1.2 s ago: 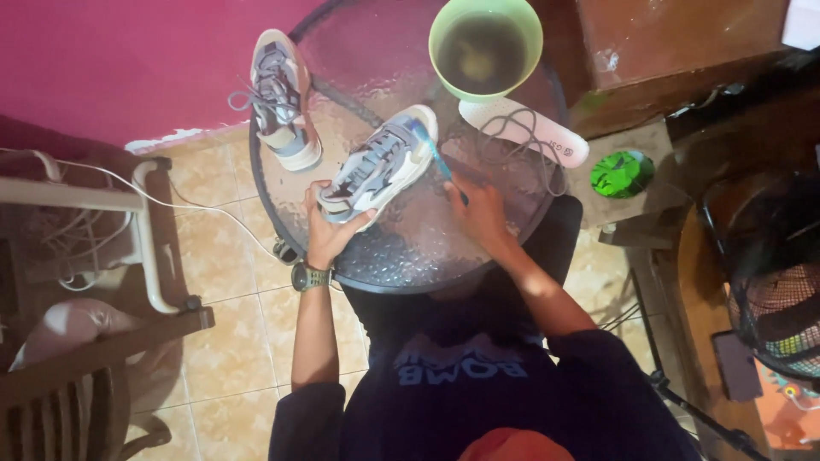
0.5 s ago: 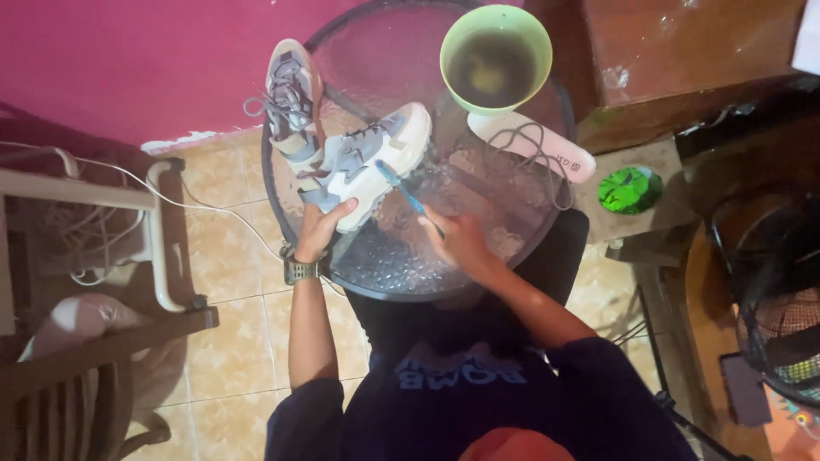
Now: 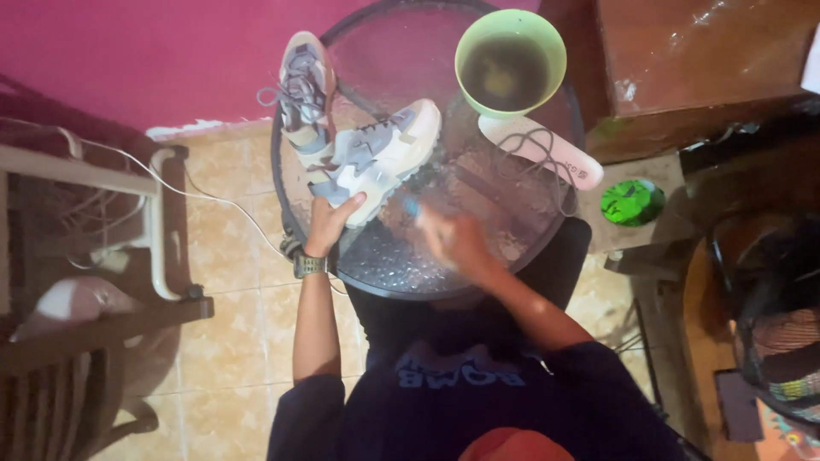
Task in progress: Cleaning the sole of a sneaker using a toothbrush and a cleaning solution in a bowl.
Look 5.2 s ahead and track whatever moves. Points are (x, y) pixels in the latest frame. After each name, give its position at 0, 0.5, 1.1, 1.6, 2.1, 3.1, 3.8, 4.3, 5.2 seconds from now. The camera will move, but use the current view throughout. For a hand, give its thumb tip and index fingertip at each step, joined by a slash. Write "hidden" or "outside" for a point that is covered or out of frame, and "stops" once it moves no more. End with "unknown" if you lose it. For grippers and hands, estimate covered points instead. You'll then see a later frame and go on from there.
blue toothbrush: (416, 213) (387, 217) (407, 206) (418, 210) (390, 229) (388, 243) (387, 220) (403, 209) (408, 213)
left hand: (366, 195)/(354, 182) (368, 201)/(350, 213) (347, 184)/(349, 204) (355, 177)/(353, 204) (353, 181)/(347, 206) (349, 178)/(345, 199) (348, 180)/(344, 201) (350, 181)/(346, 202) (336, 172)/(341, 193)
right hand: (421, 229)/(427, 229) (405, 236)/(398, 224) (427, 226)/(424, 212) (431, 230)/(431, 221) (413, 250)/(409, 240) (408, 264)/(409, 259) (409, 250)/(404, 239) (423, 238)/(422, 233) (428, 233)/(427, 230)

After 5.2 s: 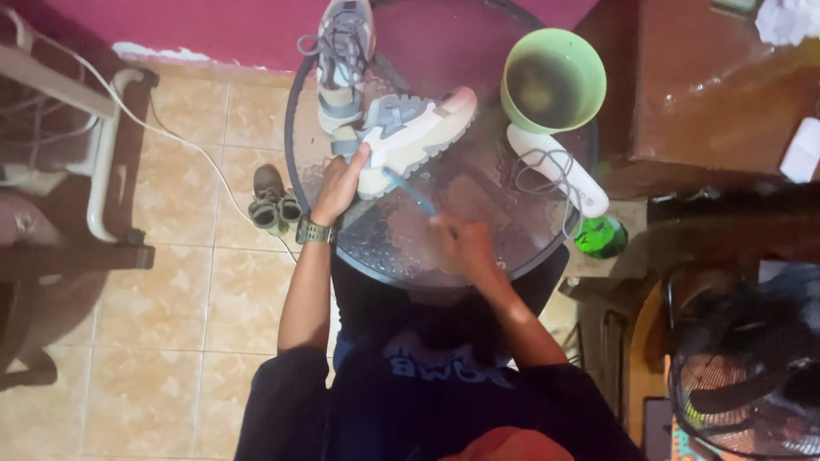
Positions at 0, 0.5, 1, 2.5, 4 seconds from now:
grey and white sneaker without laces: (407, 137) (406, 134) (415, 143) (449, 165) (446, 164)
blue toothbrush: (422, 202) (454, 164) (439, 202) (456, 242) (450, 224)
left hand: (371, 144)/(361, 167) (373, 146)/(366, 171) (398, 153)/(384, 186) (441, 232)/(403, 162) (437, 206)/(422, 195)
right hand: (438, 227)/(436, 224) (468, 185)/(465, 184) (453, 224)/(451, 218) (471, 258)/(466, 241) (462, 226)/(463, 222)

